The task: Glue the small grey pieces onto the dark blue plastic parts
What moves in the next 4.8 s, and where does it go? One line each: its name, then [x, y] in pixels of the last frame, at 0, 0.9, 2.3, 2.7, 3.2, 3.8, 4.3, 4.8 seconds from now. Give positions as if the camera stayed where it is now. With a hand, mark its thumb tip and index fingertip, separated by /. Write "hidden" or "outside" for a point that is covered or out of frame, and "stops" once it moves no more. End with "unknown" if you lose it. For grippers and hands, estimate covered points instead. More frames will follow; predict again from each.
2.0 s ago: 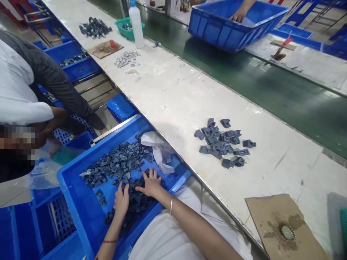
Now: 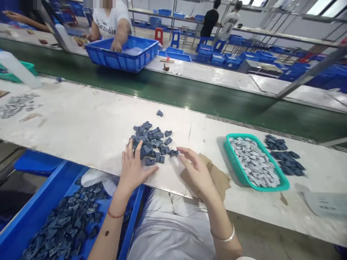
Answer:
stained cardboard sheet: [211, 178] [211, 178] [211, 178] [212, 182] [198, 175] [207, 174] stops
metal bottle cap for glue: [209, 179] [209, 179] [209, 179] [210, 177] [200, 174] [206, 172] stops
dark blue plastic part: [160, 113] hidden [222, 167] [209, 178] [224, 199] [200, 167] [201, 165] [198, 165]
small grey piece: hidden hidden [224, 167] [220, 162] [221, 161] [207, 167] stops
left hand: [157, 165]/[142, 141] [172, 109]/[170, 104] [212, 169]/[211, 164] [202, 183]/[207, 180] [219, 203]/[229, 202] [196, 171]/[193, 167] [194, 166]/[195, 163] [197, 170]/[198, 166]
right hand: [181, 156]/[177, 149] [236, 150]/[231, 146] [225, 171]/[218, 163] [220, 160]/[218, 159] [223, 158]/[222, 161] [206, 166]/[207, 170] [206, 167]/[205, 171] [205, 170]/[205, 174]

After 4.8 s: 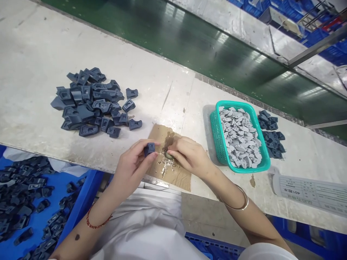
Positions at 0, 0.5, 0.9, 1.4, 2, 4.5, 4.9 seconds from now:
glue bottle with blue nozzle: [318, 194] [318, 194] [318, 194] [318, 194] [318, 194] [217, 176] [297, 199]
dark blue plastic part: [150, 149] [152, 152] [159, 158] [159, 158] [156, 158] outside outside
small grey piece: [173, 149] [173, 149] [173, 149] [166, 153] [162, 156] hidden hidden
left hand: [155, 153]/[159, 146] [157, 155]/[161, 154] [163, 162]/[164, 159] [164, 162]/[164, 159] [160, 160]/[162, 162] [15, 93]/[9, 106] [26, 92]/[6, 81]
right hand: [169, 152]/[170, 156] [169, 153]/[170, 157] [176, 145]/[176, 149] [168, 151]/[168, 154] [162, 157]/[161, 158] [212, 189]/[221, 168] [263, 186]/[300, 194]

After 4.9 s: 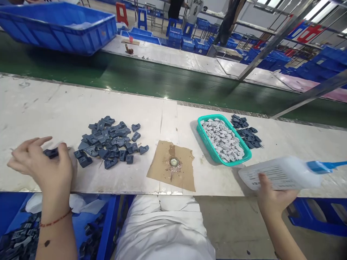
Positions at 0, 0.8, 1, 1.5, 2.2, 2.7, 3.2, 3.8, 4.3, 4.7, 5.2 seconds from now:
glue bottle with blue nozzle: [282, 175] [288, 158] stops
dark blue plastic part: hidden [140, 164] [154, 168] [163, 165] [165, 162] [165, 162] [167, 165] [168, 165] [166, 166] [165, 167] [159, 173]
small grey piece: hidden hidden hidden [212, 144] [185, 152] [174, 153] [177, 153] [172, 157] [169, 161] [169, 163] [164, 170]
left hand: [71, 145]/[58, 141] [137, 165]/[134, 162] [149, 170]/[148, 168] [165, 170]/[161, 169] [168, 168]/[168, 165] [166, 168]/[169, 167] [168, 170]/[171, 169] [168, 171]/[171, 173] [167, 171]/[169, 174] [167, 172]/[168, 178] [152, 178]/[158, 173]
right hand: [256, 172]/[281, 170] [240, 151]/[236, 145] [216, 144]/[211, 144] [209, 152]/[209, 143] [185, 153]/[187, 157] [176, 156]/[176, 161] [179, 152]/[181, 159] [172, 156]/[176, 165] [169, 158]/[174, 169] [169, 161]/[172, 171] [191, 159]/[189, 168]

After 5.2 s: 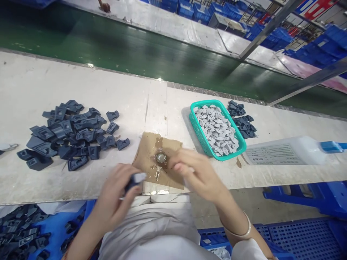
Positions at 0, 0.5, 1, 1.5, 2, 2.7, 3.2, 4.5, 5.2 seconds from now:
dark blue plastic part: [132, 182] outside outside outside stops
small grey piece: [140, 177] [0, 155] outside outside stops
dark blue plastic part: hidden hidden [121, 145] [124, 144] [134, 163] [143, 166] [150, 171] [150, 181] [46, 169]
small grey piece: hidden [215, 149] [202, 155] [170, 156] [156, 154] [165, 153] [153, 163] [153, 177] [48, 161]
left hand: [128, 183]/[136, 177] [10, 156]/outside outside [129, 148]/[131, 142] [138, 167]/[138, 156] [147, 170]/[151, 162] [152, 173]/[156, 169] [155, 182]/[156, 190] unknown
right hand: [176, 162]/[174, 170] [216, 150]/[216, 150] [200, 156]/[202, 150] [171, 150]/[175, 158] [158, 155]/[162, 163] [169, 149]/[172, 158] [156, 155]/[164, 168] [156, 171]/[160, 184] [221, 148]/[222, 150]

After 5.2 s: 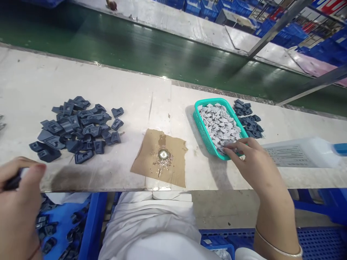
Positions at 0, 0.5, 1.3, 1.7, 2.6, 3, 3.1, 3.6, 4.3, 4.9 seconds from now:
dark blue plastic part: [46, 159] outside outside stops
small grey piece: [56, 152] outside outside stops
dark blue plastic part: [49, 155] [49, 155] [47, 157] [79, 175] [148, 167] [150, 165] [150, 165] [148, 164] [149, 167] [69, 178]
small grey piece: hidden [222, 146] [206, 146] [173, 150] [165, 151] [157, 157] [156, 157] [154, 159] [155, 162] hidden
right hand: [225, 147]/[226, 149] [224, 152]/[227, 152] [205, 150]/[207, 143] [176, 154]/[173, 149] [168, 156]/[166, 150] [162, 163]/[160, 156] [161, 164]/[158, 157] [160, 164]/[156, 163] [157, 166]/[164, 174] [212, 139]/[211, 142]

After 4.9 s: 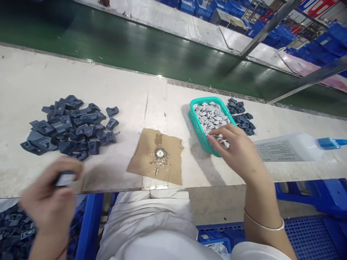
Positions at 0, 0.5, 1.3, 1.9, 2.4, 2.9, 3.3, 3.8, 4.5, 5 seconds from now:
small grey piece: hidden [12, 152] outside outside outside hidden hidden hidden hidden hidden
dark blue plastic part: [30, 147] [30, 147] [84, 156] [132, 164] [145, 165] [147, 164] [147, 164] [147, 164] [147, 168] [146, 169]
small grey piece: hidden hidden [194, 142] [170, 152] [166, 150] [158, 151] [159, 153] [154, 158] [153, 163] [152, 164]
right hand: [208, 138]/[206, 140] [211, 138]/[207, 137] [195, 145]/[195, 141] [168, 154]/[170, 151] [165, 152]/[165, 149] [160, 152]/[159, 153] [159, 149]/[164, 154] [153, 153]/[159, 160] [152, 158]/[158, 164] [149, 166]/[155, 173]

